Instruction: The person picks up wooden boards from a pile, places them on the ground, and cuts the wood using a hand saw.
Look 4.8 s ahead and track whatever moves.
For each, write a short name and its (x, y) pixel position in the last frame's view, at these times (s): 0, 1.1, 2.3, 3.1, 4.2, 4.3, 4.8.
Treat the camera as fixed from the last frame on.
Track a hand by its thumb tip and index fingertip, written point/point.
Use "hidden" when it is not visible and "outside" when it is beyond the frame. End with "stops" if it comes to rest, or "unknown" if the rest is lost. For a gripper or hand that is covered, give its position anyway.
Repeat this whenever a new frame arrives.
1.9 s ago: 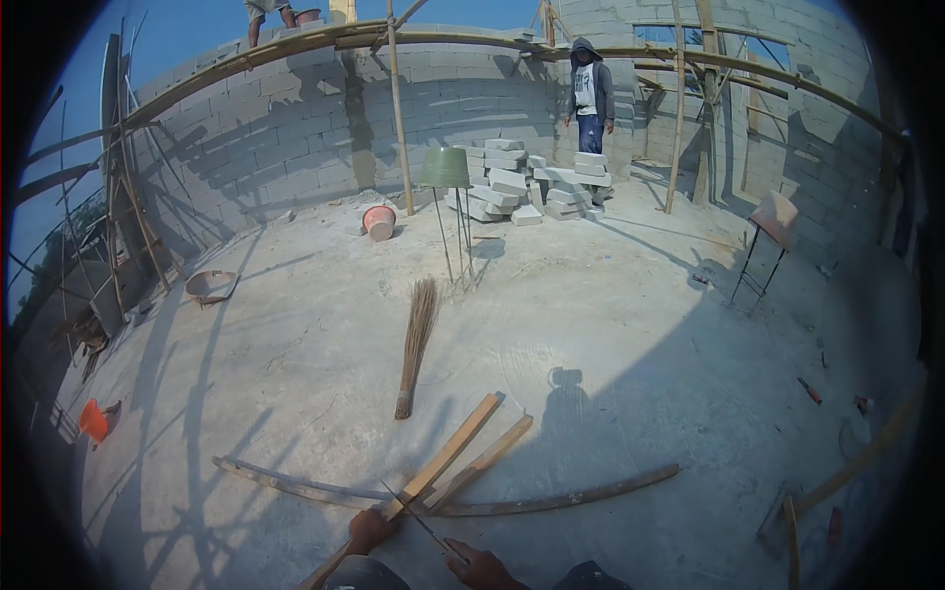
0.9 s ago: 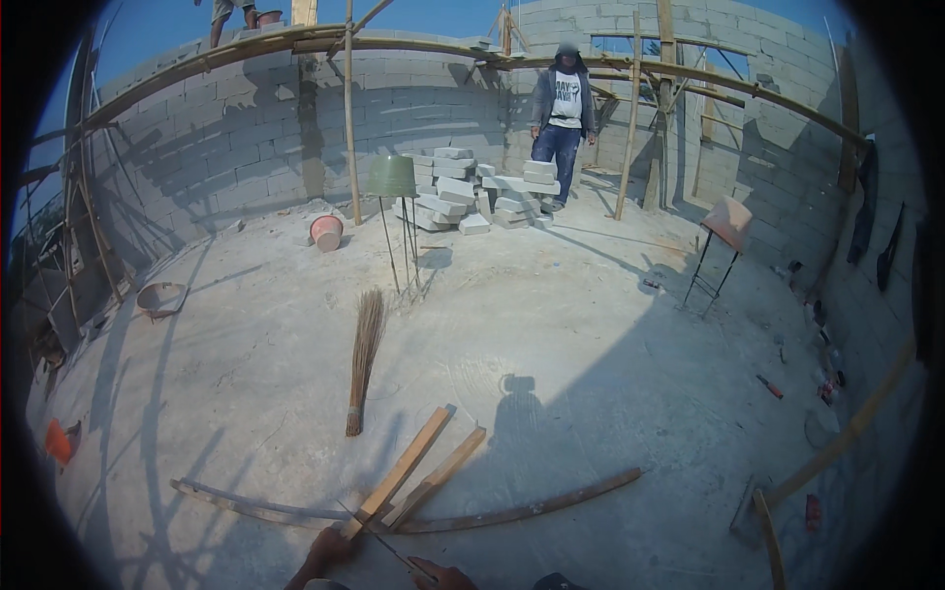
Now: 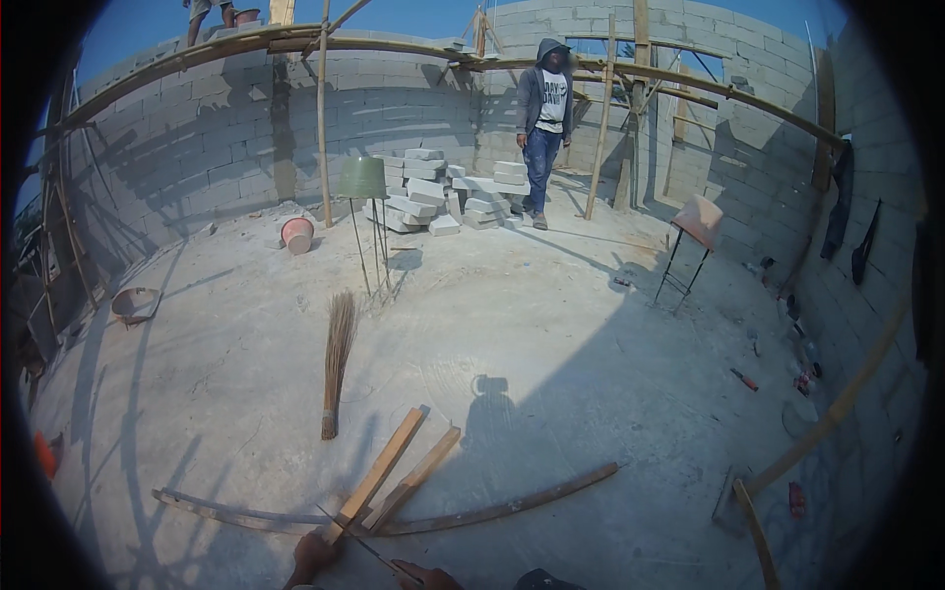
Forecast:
hand saw: (372, 552) (390, 559) hidden (341, 520) (333, 512) stops
long light wooden board: (343, 519) (337, 530) (338, 533) (341, 538) (340, 538) (333, 540) (336, 532)
right hand: (400, 583)/(395, 563) (403, 571)/(396, 555) (416, 580)/(407, 560) (373, 551)/(369, 530) (362, 543)/(358, 523) (360, 546)/(356, 525) (352, 540)/(351, 516)

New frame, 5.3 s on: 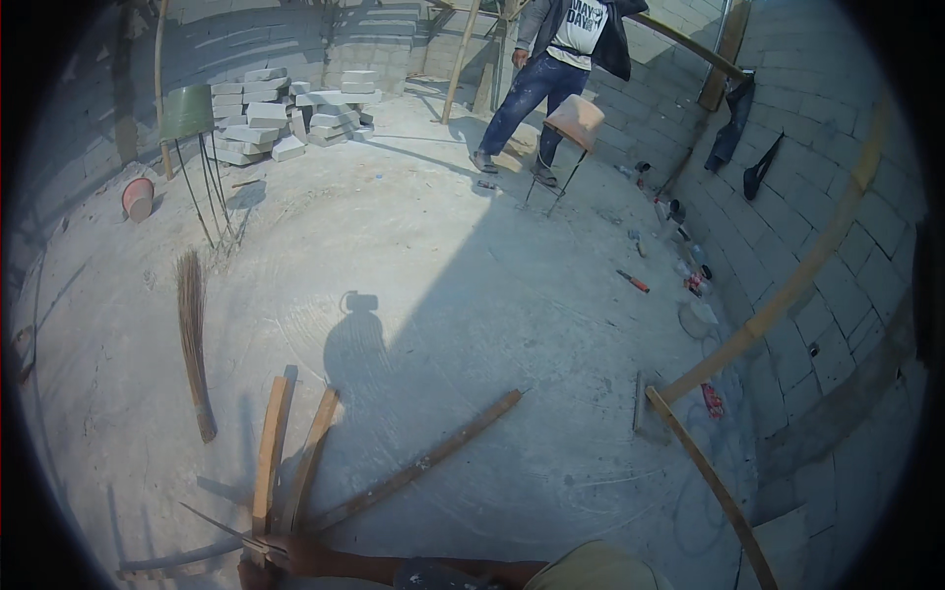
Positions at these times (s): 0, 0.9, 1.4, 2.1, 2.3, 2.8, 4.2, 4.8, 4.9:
hand saw: (239, 537) (312, 563) (332, 562) (252, 527) (276, 551) (249, 539) (303, 551) (328, 552) (324, 553)
long light wooden board: (261, 516) (264, 526) (266, 547) (273, 545) (268, 558) (268, 555) (268, 529) (273, 533) (270, 537)
right hand: (277, 555)/(261, 531) (356, 584)/(336, 567) (379, 583)/(359, 560) (300, 557)/(285, 534) (326, 572)/(311, 551) (289, 557)/(276, 532) (342, 574)/(325, 557) (379, 582)/(361, 565) (366, 579)/(347, 561)

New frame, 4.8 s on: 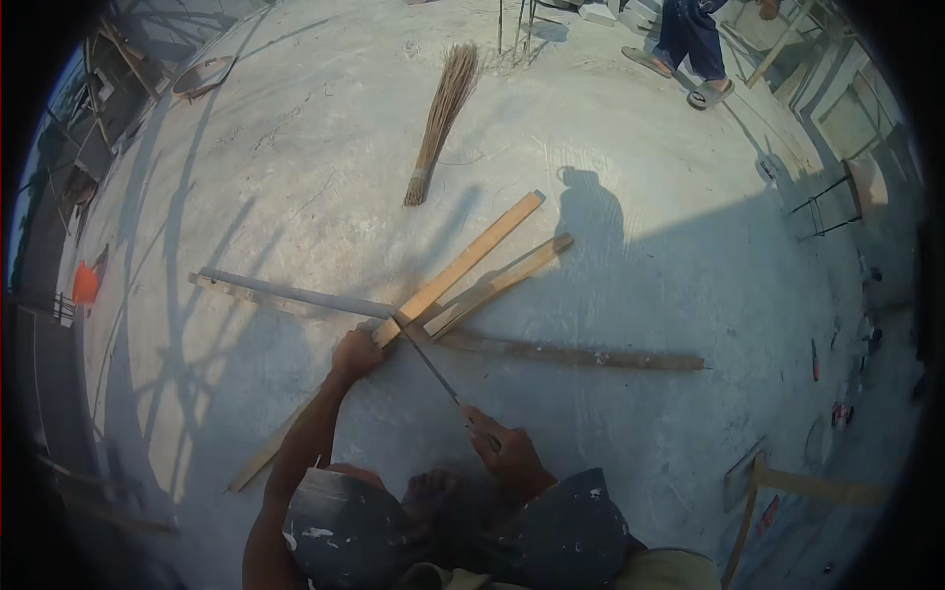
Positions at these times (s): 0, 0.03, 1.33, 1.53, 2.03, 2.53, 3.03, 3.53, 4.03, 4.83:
hand saw: (442, 381) (436, 380) (379, 317) (408, 374) (397, 363) (390, 350) (380, 328) (375, 323) (372, 315) (423, 387)
long light wooden board: (387, 330) (382, 332) (376, 346) (365, 346) (365, 344) (363, 346) (370, 344) (369, 347) stops
right hand: (463, 437)/(459, 410) (454, 427)/(450, 399) (403, 359)/(399, 327) (436, 419)/(430, 386) (423, 406)/(416, 374) (420, 395)/(415, 361) (406, 370)/(401, 337) (401, 360)/(396, 332) (394, 357)/(389, 329) (450, 432)/(443, 399)

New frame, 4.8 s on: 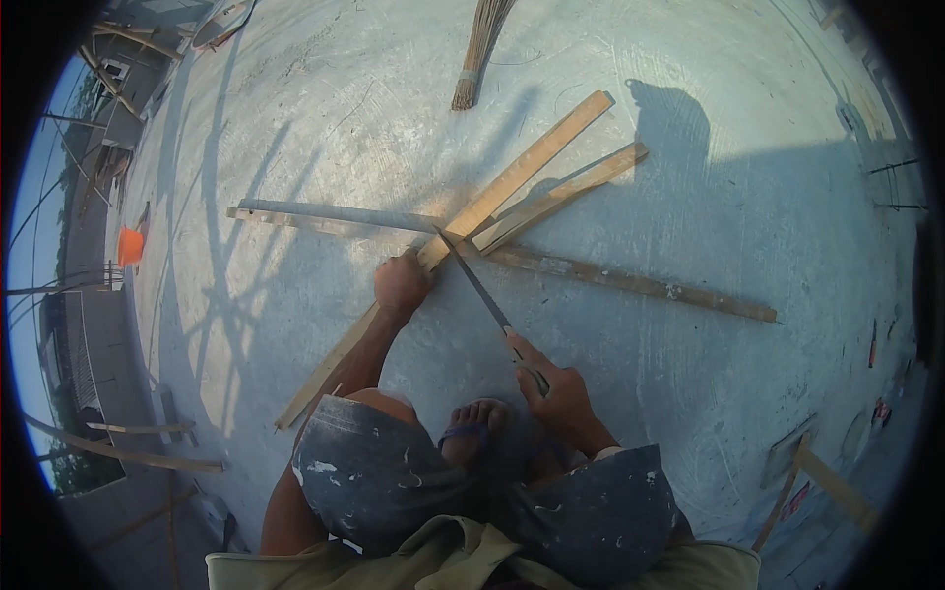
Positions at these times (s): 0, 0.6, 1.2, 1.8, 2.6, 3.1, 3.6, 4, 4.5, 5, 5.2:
hand saw: (490, 305) (482, 282) (461, 244) (446, 229) (450, 236) (499, 298) (500, 312) (449, 251) (450, 230) (459, 232) (499, 308)
long light wooden board: (430, 257) (433, 252) (441, 252) (438, 252) (454, 227) (449, 231) (443, 245) (430, 254) (440, 252) (442, 248) (376, 308)
left hand: (437, 264)/(422, 258) (435, 264)/(418, 256) (442, 260)/(429, 254) (441, 261)/(430, 257) (448, 247)/(423, 246) (439, 252)/(424, 247) (433, 263)/(419, 258) (434, 259)/(418, 258) (447, 260)/(432, 258) (446, 260)/(430, 258) (434, 260)/(421, 257)
right hand: (516, 360)/(512, 320) (501, 334)/(495, 294) (490, 298)/(485, 259) (477, 286)/(478, 260) (471, 277)/(474, 241) (506, 336)/(512, 303) (508, 357)/(519, 326) (471, 292)/(485, 280) (476, 272)/(491, 263) (485, 280)/(496, 268) (512, 338)/(519, 322)

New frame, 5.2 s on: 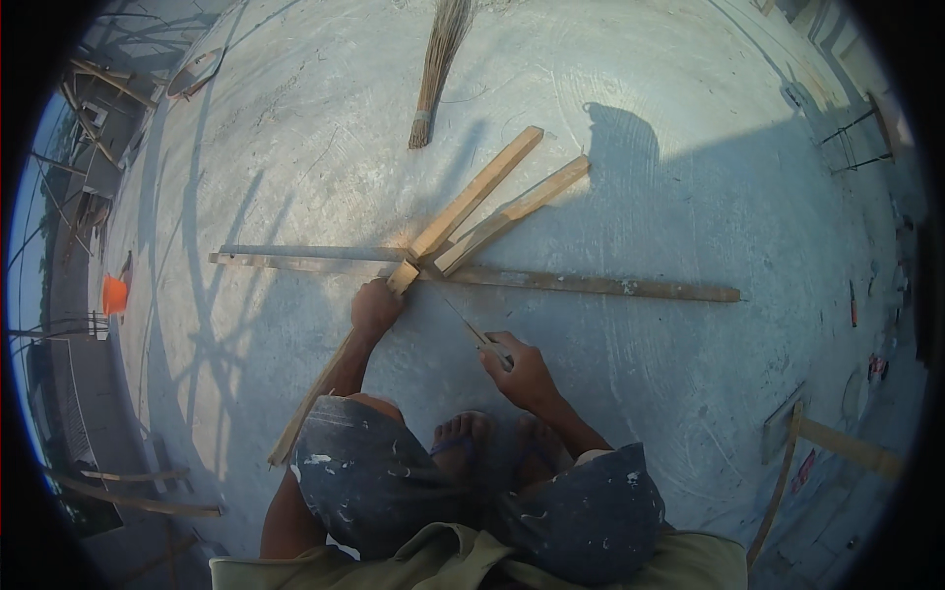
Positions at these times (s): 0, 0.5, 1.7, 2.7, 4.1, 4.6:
hand saw: (467, 323) (461, 314) (590, 306) (597, 312) stops
long light wooden board: (354, 338) (349, 347) (359, 326) (374, 291) (421, 241) (421, 244)
left hand: (405, 288)/(393, 287) (407, 287)/(395, 284) (409, 291)/(389, 275) (371, 319)/(352, 305) (409, 270)/(385, 255) (417, 261)/(393, 252)
right hand: (482, 349)/(487, 335) (480, 346)/(486, 325) (583, 378)/(609, 345) (586, 381)/(610, 349) stops

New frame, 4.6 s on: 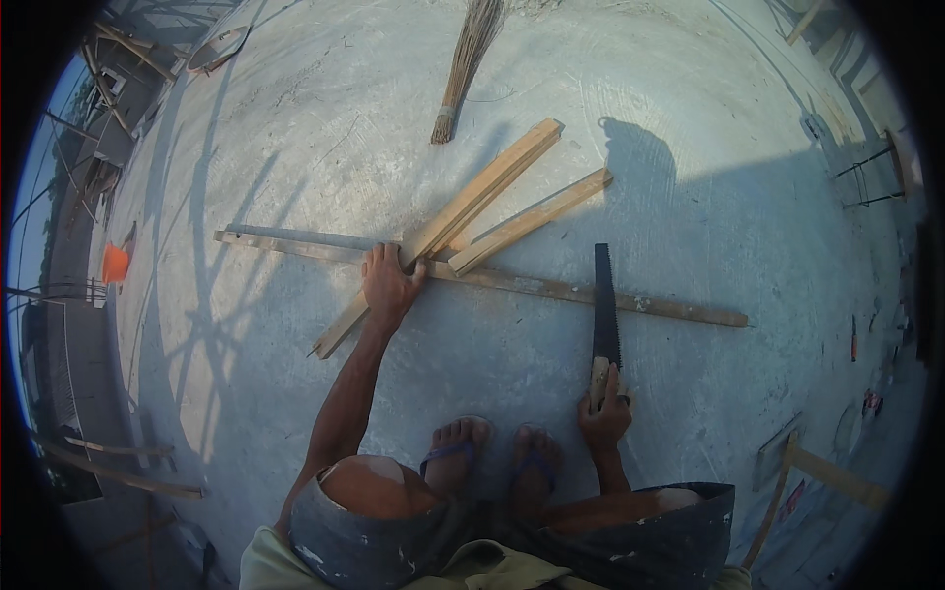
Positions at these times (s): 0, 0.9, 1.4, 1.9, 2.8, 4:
hand saw: (605, 324) (602, 321) (605, 317) (581, 378) (394, 317) (393, 325)
long light wooden board: (428, 240) (405, 245) (391, 250) stops
left hand: (422, 258)/(398, 246) (366, 284)/(357, 281) (362, 281)/(366, 290) (362, 273)/(365, 269) (362, 261)/(366, 275) (358, 267)/(358, 279)
right hand: (588, 394)/(615, 362) (585, 390)/(612, 362) (599, 380)/(618, 351) (609, 443)/(611, 385) (418, 363)/(421, 330) (407, 371)/(411, 333)

